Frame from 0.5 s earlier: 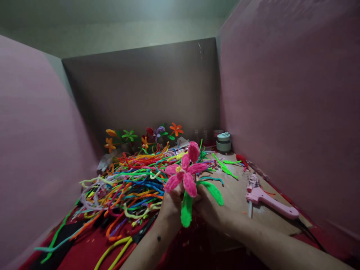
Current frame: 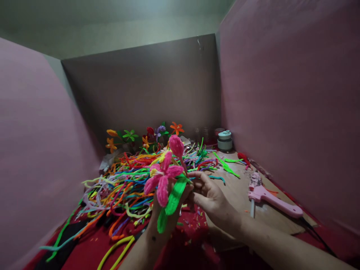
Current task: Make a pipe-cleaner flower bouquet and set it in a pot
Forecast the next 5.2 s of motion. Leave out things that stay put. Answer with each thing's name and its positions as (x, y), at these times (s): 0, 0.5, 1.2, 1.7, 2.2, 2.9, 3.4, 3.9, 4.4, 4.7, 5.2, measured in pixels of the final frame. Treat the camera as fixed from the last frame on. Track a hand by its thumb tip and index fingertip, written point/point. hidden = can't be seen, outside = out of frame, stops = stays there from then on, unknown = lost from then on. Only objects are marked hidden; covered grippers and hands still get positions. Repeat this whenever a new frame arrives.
right hand: (188, 196)/(187, 179) (193, 195)/(187, 183) (197, 200)/(187, 177) (201, 203)/(189, 174) (196, 200)/(189, 172) (191, 193)/(190, 195) (193, 191)/(186, 195) (192, 193)/(184, 197) (191, 196)/(192, 191) (190, 197)/(192, 192) (189, 195)/(190, 195)

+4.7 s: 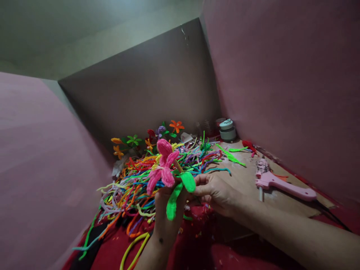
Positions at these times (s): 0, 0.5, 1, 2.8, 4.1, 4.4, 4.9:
pink and yellow pipe-cleaner bouquet: (172, 174) (174, 173) (174, 174) (176, 179) (162, 173) (173, 177) (182, 178)
left hand: (195, 184)/(186, 193) (194, 184)/(189, 191) (191, 185)/(193, 185) (193, 191)/(189, 194) (180, 186)/(179, 189) (182, 188)/(183, 191) (196, 199)/(196, 198)
right hand: (192, 193)/(194, 188) (190, 191)/(193, 190) (191, 188)/(195, 190) (186, 195)/(185, 200) (196, 182)/(195, 185) (194, 182)/(192, 183) (183, 180)/(181, 175)

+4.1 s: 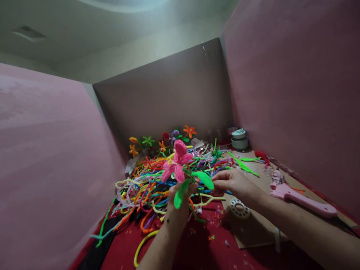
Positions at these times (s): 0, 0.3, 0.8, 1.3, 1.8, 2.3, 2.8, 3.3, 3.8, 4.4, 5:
pink and yellow pipe-cleaner bouquet: (183, 171) (192, 177) (202, 178) (202, 175) (200, 175) (203, 174) (204, 173) (205, 175) (201, 177) (199, 178) (195, 181)
left hand: (199, 185)/(198, 188) (201, 187)/(201, 190) (215, 199)/(214, 198) (211, 196)/(214, 197) (209, 195)/(212, 192) (210, 195)/(212, 196) (209, 195)/(210, 193) (209, 197)/(208, 197) (209, 199)/(209, 199) (207, 202)/(205, 203) (208, 206)/(207, 200)
right hand: (213, 184)/(211, 186) (211, 183)/(208, 184) (205, 179)/(201, 174) (207, 180)/(204, 176) (206, 193)/(202, 181) (207, 192)/(205, 183) (207, 189)/(209, 182) (206, 188)/(206, 183) (206, 190)/(203, 182) (205, 191)/(204, 192) (204, 196)/(208, 202)

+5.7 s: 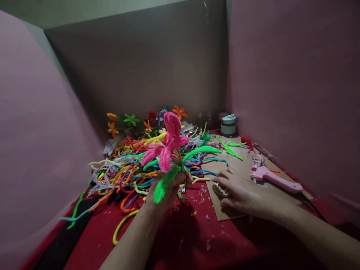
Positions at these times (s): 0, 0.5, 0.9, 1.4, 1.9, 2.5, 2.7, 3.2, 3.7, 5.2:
pink and yellow pipe-cleaner bouquet: (173, 154) (176, 151) (171, 152) (168, 152) (166, 151) (170, 151) (174, 152) (184, 154) stops
roll of floral tape: (220, 189) (217, 180) (200, 173) (197, 171) (195, 169) (199, 173) (200, 175) (203, 179) stops
left hand: (185, 176)/(189, 176) (188, 174)/(191, 173) (184, 172)/(187, 170) (183, 171)/(186, 168) (181, 169)/(184, 167) (183, 170)/(187, 167) (185, 171)/(188, 171) (190, 175)/(191, 177) stops
right hand: (222, 199)/(213, 186) (217, 184)/(208, 167) (199, 180)/(194, 156) (196, 176)/(190, 158) (192, 170)/(186, 169) (198, 166)/(199, 172) (195, 165)/(198, 172) (192, 171)/(192, 176) (189, 172)/(186, 171) (191, 173)/(191, 171)

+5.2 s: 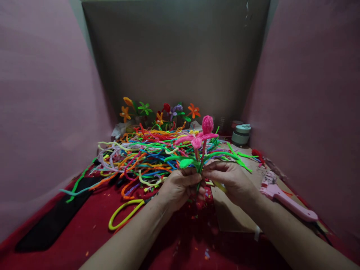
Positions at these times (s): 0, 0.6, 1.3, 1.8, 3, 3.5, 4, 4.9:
pink and yellow pipe-cleaner bouquet: (200, 153) (201, 153) (199, 154) (204, 157) (208, 159) (212, 153) (211, 152) (210, 147)
roll of floral tape: (219, 185) (221, 184) (215, 196) (224, 189) (218, 195) (215, 189) (211, 191) hidden
left hand: (203, 177)/(202, 178) (205, 177)/(203, 178) (205, 174)/(205, 180) (207, 180)/(208, 188) (206, 184)/(205, 188) (203, 180)/(205, 176) (197, 178)/(201, 184) (199, 173)/(201, 177)
right hand: (205, 174)/(204, 172) (207, 170)/(208, 172) (203, 174)/(203, 176) (207, 182)/(205, 180) (206, 179)/(205, 186) (208, 171)/(202, 173) (204, 174)/(200, 175) (203, 170)/(199, 170)

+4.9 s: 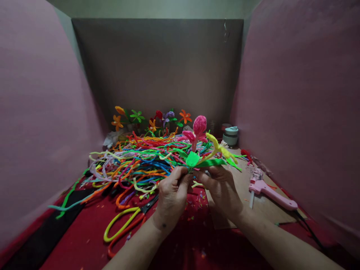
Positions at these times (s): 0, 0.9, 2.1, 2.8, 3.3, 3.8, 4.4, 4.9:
pink and yellow pipe-cleaner bouquet: (200, 151) (205, 159) (206, 156) (208, 157) (205, 156) (199, 154) (198, 155) (201, 153)
left hand: (191, 176)/(194, 179) (195, 181)/(195, 188) (193, 178)/(197, 176) (197, 175)/(196, 182) (199, 176)/(199, 183) (200, 177)/(194, 187) (198, 183)/(199, 190) (195, 177)/(197, 179)
right hand: (195, 172)/(191, 173) (194, 173)/(185, 176) (199, 172)/(194, 176) (199, 174)/(200, 176) (200, 170)/(195, 175) (194, 177)/(193, 176) (200, 178)/(206, 185) (199, 172)/(199, 177)

